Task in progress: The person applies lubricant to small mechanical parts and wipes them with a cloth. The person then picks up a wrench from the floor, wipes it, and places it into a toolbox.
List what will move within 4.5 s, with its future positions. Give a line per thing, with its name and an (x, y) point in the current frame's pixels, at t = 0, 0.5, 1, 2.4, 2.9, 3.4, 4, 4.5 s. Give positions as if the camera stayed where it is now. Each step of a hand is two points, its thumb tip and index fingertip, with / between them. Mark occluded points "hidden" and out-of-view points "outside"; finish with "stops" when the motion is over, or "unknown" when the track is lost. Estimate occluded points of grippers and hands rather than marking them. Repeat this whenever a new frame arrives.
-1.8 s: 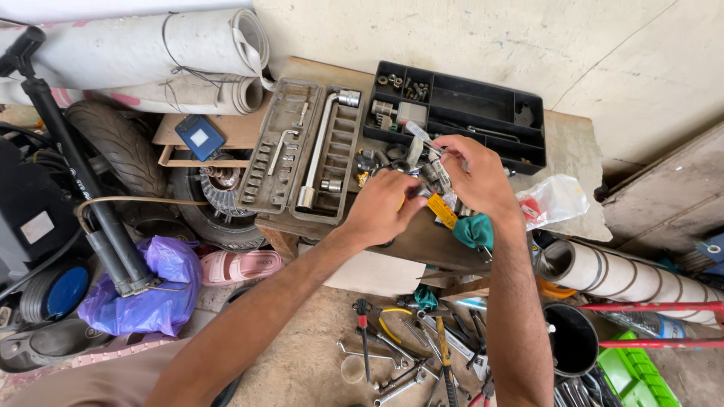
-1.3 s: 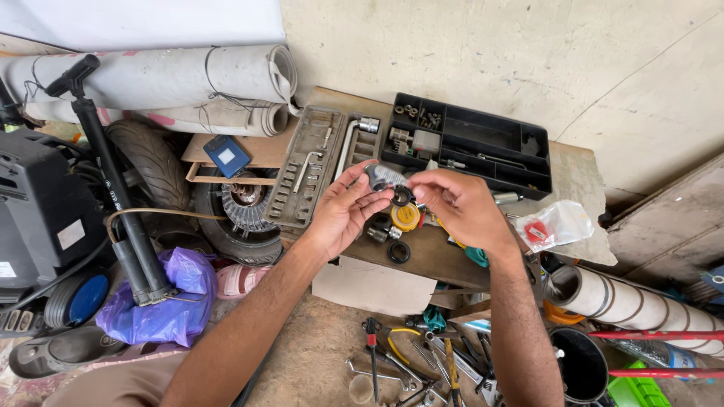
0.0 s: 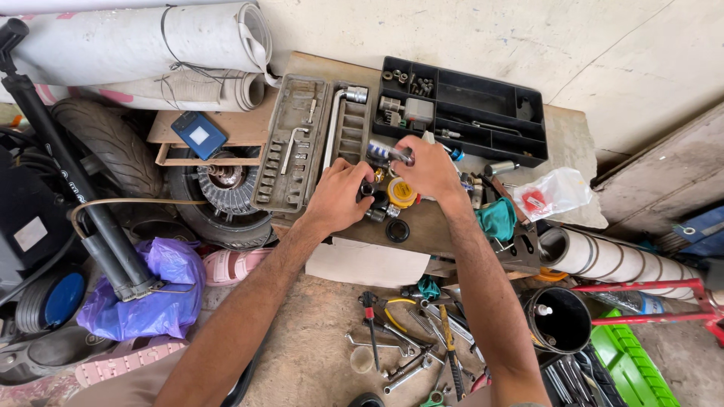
blue and white toothbrush: (399, 157) (385, 147) (383, 137) (397, 150) (411, 141) (449, 171) (453, 159) (484, 150)
dark steel socket: hidden hidden hidden hidden hidden (417, 190) (379, 135) (380, 134)
black ring-shaped part: (366, 190) (371, 192) (373, 194) (381, 196) (371, 190) (369, 207) (363, 253) (363, 253)
left hand: (369, 201)/(367, 179) (379, 202)/(371, 182) (384, 203)/(372, 183) (389, 209)/(383, 169) (386, 196)/(380, 169) (401, 200)/(421, 145) (380, 183)/(382, 116) (384, 182)/(387, 107)
right hand: (392, 164)/(399, 151) (372, 154)/(383, 145) (373, 138)/(384, 139) (398, 167)/(399, 145) (400, 158)/(408, 148) (422, 172)/(420, 160) (445, 194)/(422, 167) (475, 178)/(477, 133)

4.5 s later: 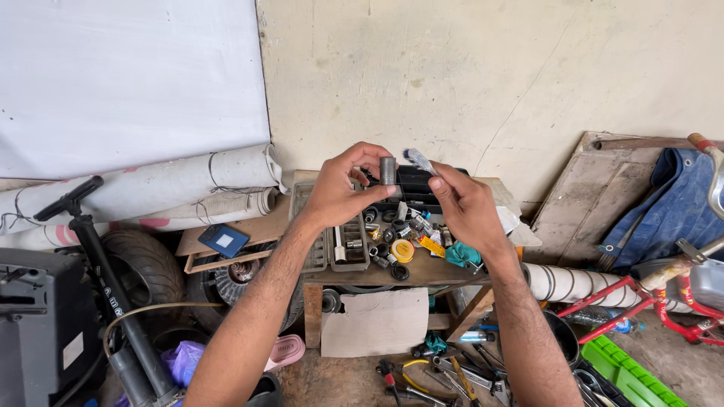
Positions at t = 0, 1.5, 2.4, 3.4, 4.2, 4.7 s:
blue and white toothbrush: (432, 170) hidden (426, 261) stops
teal cloth: (463, 254) (463, 254) (461, 251) (474, 213) (467, 208) (468, 215)
dark steel socket: (387, 171) (409, 206) (435, 218) (453, 199) (453, 204) (448, 207)
left hand: (392, 192)/(388, 159) (416, 218)/(408, 208) (443, 228)/(435, 218) (472, 211)/(466, 197) (471, 214)/(468, 201) (458, 217)/(457, 206)
right hand: (431, 180)/(427, 166) (410, 265)/(405, 253) (466, 255)/(464, 246) (482, 194)/(474, 189) (485, 189)/(464, 191) (476, 194)/(458, 196)

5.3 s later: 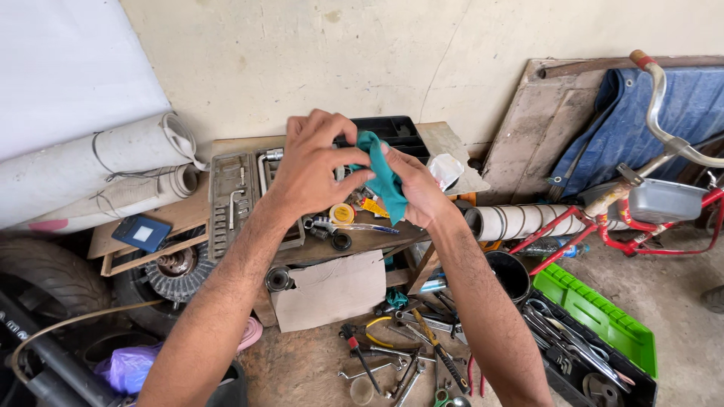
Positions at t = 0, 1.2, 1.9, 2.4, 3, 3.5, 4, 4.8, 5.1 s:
teal cloth: (382, 175) (349, 194) (331, 177) (341, 181) (311, 174) (332, 158) (324, 170) (331, 163) (339, 163)
dark steel socket: hidden hidden (325, 135) (332, 155) (326, 155) (321, 155) (285, 167) (287, 187) (286, 189)
left hand: (369, 185)/(366, 170) (350, 189)/(349, 178) (317, 134)/(321, 127) (329, 145)/(329, 138) (321, 148)/(320, 151) (324, 162)/(320, 150) (283, 165)/(274, 164) (290, 188)/(280, 186) (286, 193)/(278, 187)
right hand: (386, 149)/(366, 151) (359, 150)/(350, 175) (340, 160)/(344, 143) (353, 164)/(356, 160) (332, 161)/(328, 135) (346, 148)/(347, 133) (339, 160)/(336, 155) (348, 157)/(346, 153) (357, 156)/(354, 153)

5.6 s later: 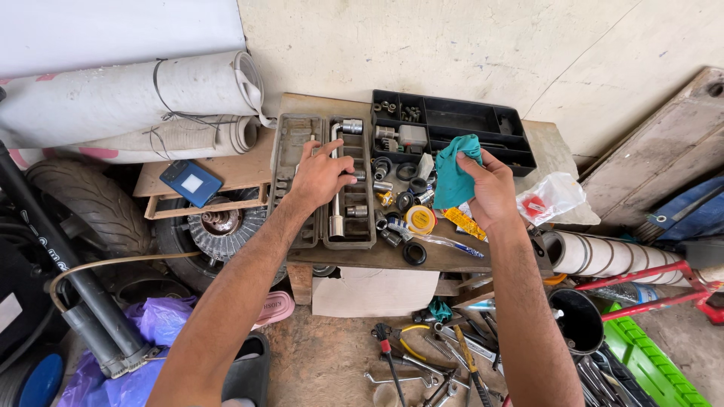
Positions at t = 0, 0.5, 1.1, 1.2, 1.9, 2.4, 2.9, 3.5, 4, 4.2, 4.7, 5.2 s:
teal cloth: (456, 172) (456, 173) (468, 182) (467, 186) (467, 209) (485, 201) (527, 187) (472, 186) (491, 208) (483, 205) (484, 204) (540, 188)
large chrome socket: hidden hidden hidden hidden (515, 225) (530, 204) (541, 189) (500, 186) (536, 187) (531, 202) (537, 186) (555, 185)
left hand: (355, 181)/(347, 175) (369, 174)/(366, 161) (458, 199)/(477, 171) (455, 195)/(475, 171) (463, 203)/(478, 200) (486, 198)/(496, 187) (542, 183)/(544, 167) (484, 148)/(483, 182) (511, 177)/(530, 177) (516, 199)/(525, 188) (515, 167)/(517, 168) (552, 209)/(551, 172)
right hand: (461, 155)/(457, 149) (461, 155)/(457, 147) (469, 185)/(470, 161) (491, 184)/(487, 163) (520, 241)/(513, 214) (533, 217)/(529, 188) (538, 182)/(544, 181) (529, 186)/(533, 184) (546, 182)/(549, 178) (534, 193)/(544, 191) (565, 187)/(571, 186) (525, 183)/(554, 187)

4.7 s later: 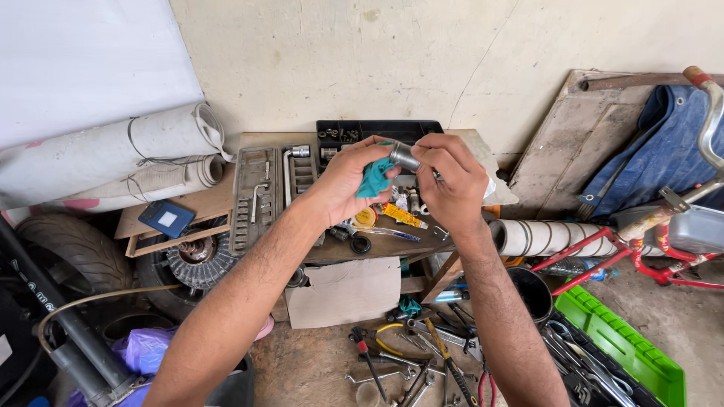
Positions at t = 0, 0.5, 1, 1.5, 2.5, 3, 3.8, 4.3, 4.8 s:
teal cloth: (376, 177) (400, 156) (372, 138) (364, 145) (320, 148) (302, 157) (255, 146) (251, 156) (255, 158)
large chrome socket: (405, 157) (416, 155) (381, 150) (389, 144) (343, 166) (319, 171) (309, 160) (301, 158) hidden
left hand: (390, 147)/(393, 148) (409, 169)/(406, 144) (356, 116)/(374, 137) (365, 126)/(360, 136) (340, 139)/(336, 147) (320, 148)/(318, 150) (266, 131)/(261, 151) (263, 141)/(258, 163) (268, 145)/(263, 167)
right hand: (421, 154)/(420, 152) (406, 160)/(424, 159) (407, 156)/(388, 145) (395, 154)/(389, 137) (336, 177)/(347, 150) (339, 155)/(325, 168) (310, 172)/(309, 158) (314, 167)/(305, 155) (319, 163)/(315, 164)

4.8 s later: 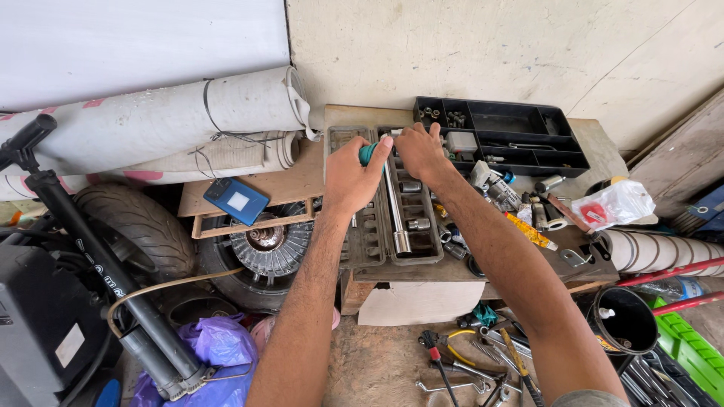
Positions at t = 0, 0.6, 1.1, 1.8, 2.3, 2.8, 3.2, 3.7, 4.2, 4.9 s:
teal cloth: (368, 154) (395, 165) (500, 211) (622, 253) (653, 259) (631, 238) (650, 232) (666, 292) (671, 360) outside
left hand: (390, 141)/(371, 164) (416, 145)/(392, 144) (498, 174)/(475, 165) (592, 258)/(571, 224) (661, 240)/(647, 231) (618, 227)/(614, 213) (621, 242)/(616, 228) (612, 305)/(605, 287) (591, 370)/(586, 353) (519, 406)/(516, 393)
right hand: (413, 153)/(406, 154) (423, 170)/(420, 158) (500, 252)/(484, 198) (639, 265)/(631, 229) (700, 250)/(650, 232) (638, 235)/(621, 227) (657, 222)/(639, 210) (663, 283)/(649, 267) (664, 349)/(651, 336) outside/(589, 399)

